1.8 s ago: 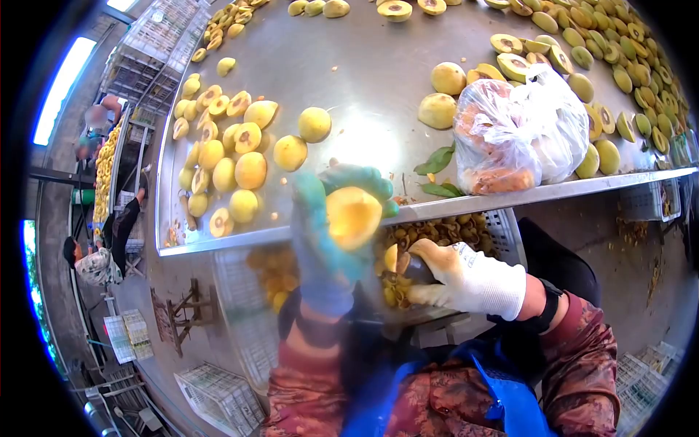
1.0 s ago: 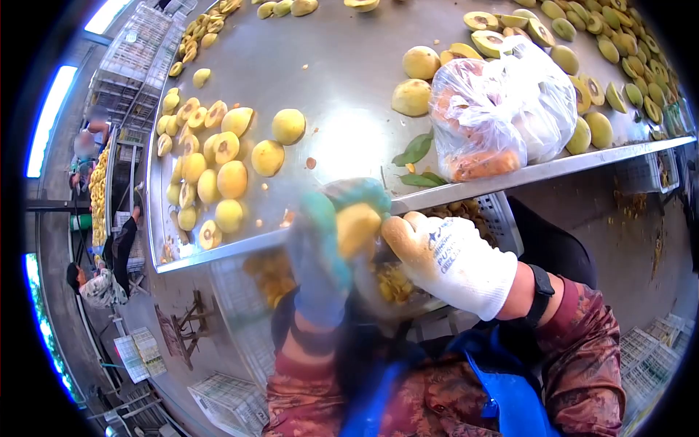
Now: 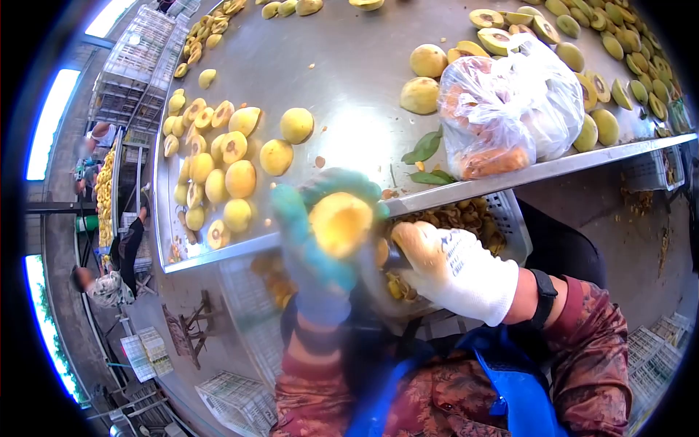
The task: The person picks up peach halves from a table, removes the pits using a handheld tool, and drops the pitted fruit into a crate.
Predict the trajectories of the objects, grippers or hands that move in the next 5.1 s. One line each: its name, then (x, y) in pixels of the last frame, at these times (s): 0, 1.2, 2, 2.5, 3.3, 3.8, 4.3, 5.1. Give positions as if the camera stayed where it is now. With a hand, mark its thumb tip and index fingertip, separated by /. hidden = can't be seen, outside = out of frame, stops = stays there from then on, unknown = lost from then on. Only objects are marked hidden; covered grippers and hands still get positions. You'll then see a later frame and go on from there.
dark-handled pitting tool: (393, 256) (413, 268) (386, 256) (386, 218) (387, 235) (379, 248) (376, 245) (372, 251)
yellow peach half: (237, 214) (237, 214) (250, 215) (353, 204) (362, 216) (357, 221) stops
left hand: (268, 197)/(361, 186) (223, 279)/(203, 272) (204, 217)/(247, 185) (294, 189)/(342, 159) (309, 213)/(347, 168) (325, 225)/(340, 186) (331, 225)/(330, 189) (329, 230)/(336, 188)
right hand: (400, 272)/(408, 258) (441, 263)/(430, 256) (382, 289)/(378, 255) (390, 241)/(396, 212) (388, 251)/(392, 238) (384, 237)/(381, 259) (380, 242)/(373, 250) (376, 268)/(370, 246)

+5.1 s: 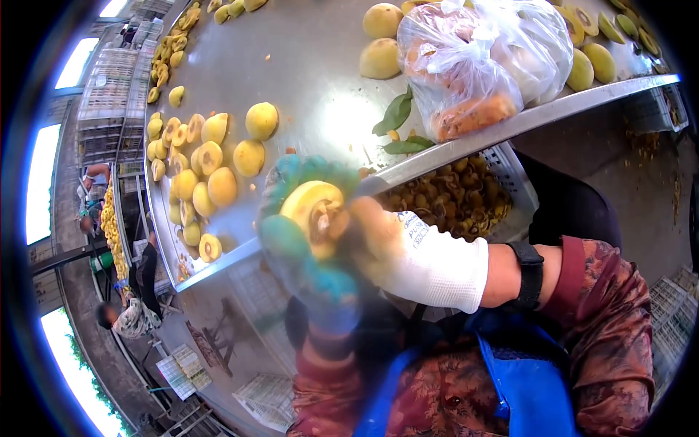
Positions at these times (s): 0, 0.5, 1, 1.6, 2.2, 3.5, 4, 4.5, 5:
dark-handled pitting tool: (349, 240) (353, 261) (361, 260) (369, 259) (383, 264) (382, 254) (383, 262) (380, 259) (375, 261)
yellow peach half: (313, 216) (326, 219) (346, 215) (342, 216) (348, 228) (353, 224) (353, 229) (351, 224) (337, 225)
left hand: (281, 232)/(290, 182) (281, 232)/(302, 175) (313, 216)/(326, 179) (338, 214)/(325, 190) (374, 227)/(353, 189) (383, 223)/(365, 195) (380, 226)/(369, 197) (369, 212)/(368, 199) (347, 218)/(355, 184)
right hand: (357, 258)/(347, 235) (357, 291)/(348, 253) (357, 296)/(366, 273) (363, 297)/(365, 282) (376, 332)/(393, 334) (381, 317)/(388, 313) (383, 326)/(406, 335) (376, 318)/(398, 330) (360, 309)/(376, 317)

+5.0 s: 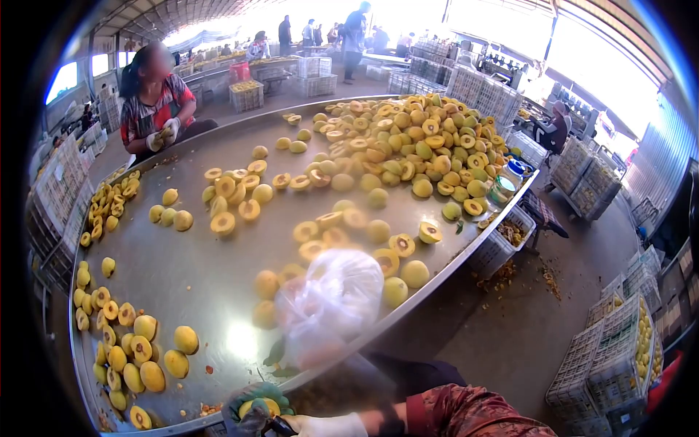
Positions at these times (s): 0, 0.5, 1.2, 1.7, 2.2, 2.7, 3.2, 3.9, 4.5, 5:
dark-handled pitting tool: (281, 426) (282, 427) (287, 429) (285, 425) (285, 433) outside outside outside outside outside
yellow peach half: (259, 410) (260, 409) (265, 412) (264, 406) (260, 415) (248, 419) (248, 422) (260, 421) (234, 426) (239, 425)
left hand: (264, 406)/(264, 392) (265, 403)/(259, 391) (276, 411)/(269, 396) (273, 403)/(270, 390) (273, 415)/(267, 398) (263, 420)/(252, 402) (260, 424)/(253, 404) (277, 430)/(269, 407) (243, 433)/(244, 408) (234, 429)/(249, 404)

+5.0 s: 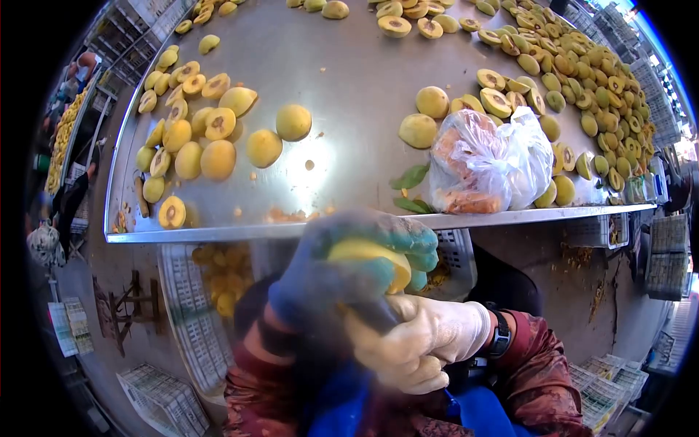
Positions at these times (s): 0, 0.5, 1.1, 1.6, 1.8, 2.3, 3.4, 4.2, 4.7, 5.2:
dark-handled pitting tool: (374, 312) (381, 268) (391, 262) (381, 276) (372, 278) (357, 279) (372, 226) (395, 218) (416, 219) (397, 224)
yellow peach half: (371, 262) (373, 216) (266, 210) hidden hidden hidden hidden hidden hidden hidden
yellow peach half: (171, 213) (171, 213) (171, 213) (171, 213) (171, 213) (171, 213) (301, 196) hidden hidden hidden
left hand: (371, 270)/(399, 231) (352, 209)/(370, 178) (190, 182)/(267, 149) (187, 275)/(193, 269) (241, 262)/(235, 255) (221, 286)/(215, 278) (288, 206)/(287, 177) (390, 235)/(391, 195) (399, 219)/(401, 194) (366, 207)/(380, 183)
right hand: (379, 347)/(384, 354) (371, 288)/(375, 250) (403, 265)/(401, 255) (384, 288)/(377, 260) (375, 292)/(366, 263) (360, 291)/(350, 265) (364, 253)/(367, 204) (389, 238)/(401, 200) (415, 235)/(408, 204) (410, 217)/(411, 192)

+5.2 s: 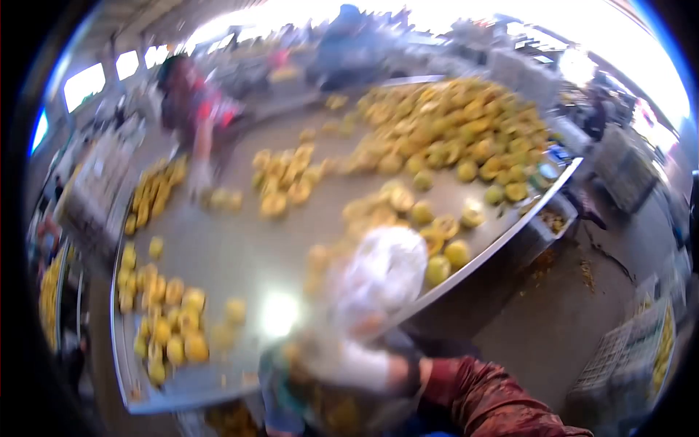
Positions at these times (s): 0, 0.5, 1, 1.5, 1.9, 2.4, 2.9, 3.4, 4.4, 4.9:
dark-handled pitting tool: (300, 364) (300, 368) (299, 371) (295, 380) (294, 381) (303, 349) (307, 337) (300, 369) (298, 392) (306, 396)
yellow peach half: hidden (273, 360) (278, 363) (277, 368) (277, 368) (285, 361) (286, 349) (280, 363) (288, 370) (296, 379)
left hand: (273, 362)/(283, 345) (238, 354)/(261, 334) (254, 359)/(267, 338) (265, 372)/(264, 350) (274, 370)/(267, 352) (261, 350)/(275, 333) (263, 351)/(275, 331) (255, 357)/(270, 339) (266, 361)/(277, 352) (296, 364)/(303, 359)
right hand: (302, 359)/(297, 345) (300, 382)/(300, 361) (302, 385)/(295, 367) (293, 371)/(297, 385) (290, 378)/(288, 381) (298, 362)/(290, 337) (288, 350)/(295, 344) (300, 381)/(299, 366) (300, 403)/(296, 382) (305, 410)/(302, 397)

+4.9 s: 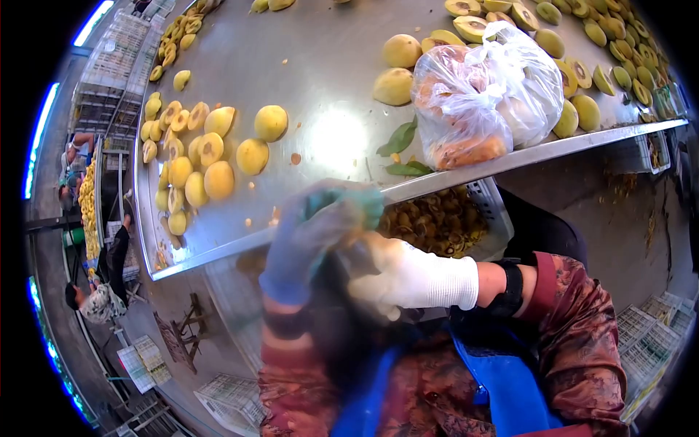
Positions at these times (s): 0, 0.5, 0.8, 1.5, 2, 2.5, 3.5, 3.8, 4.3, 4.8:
dark-handled pitting tool: (356, 258) (361, 268) (361, 273) (364, 287) (366, 257) (361, 253) (350, 242) (336, 224) (365, 199) (360, 203)
yellow peach half: (345, 229) (333, 223) (329, 226) (331, 237) (335, 208) hidden hidden hidden hidden hidden
yellow peach half: (271, 122) (271, 122) (271, 122) (271, 122) (271, 122) (271, 122) (244, 125) (250, 182) (298, 177) (328, 188)
left hand: (351, 204)/(363, 194) (363, 228)/(363, 210) (362, 233)/(357, 207) (366, 250)/(370, 228) (293, 186)/(336, 161) (206, 265)/(191, 256) (233, 125)/(242, 109) (212, 172)/(245, 145) (243, 159)/(294, 129) (326, 178)/(307, 146)
right hand: (351, 285)/(349, 255) (355, 298)/(364, 288) (353, 307)/(364, 301) (369, 326)/(376, 318) (368, 268)/(369, 249) (411, 252)/(401, 245) (384, 282)/(373, 258) (359, 253)/(353, 221) (350, 220)/(360, 183) (357, 217)/(366, 192)

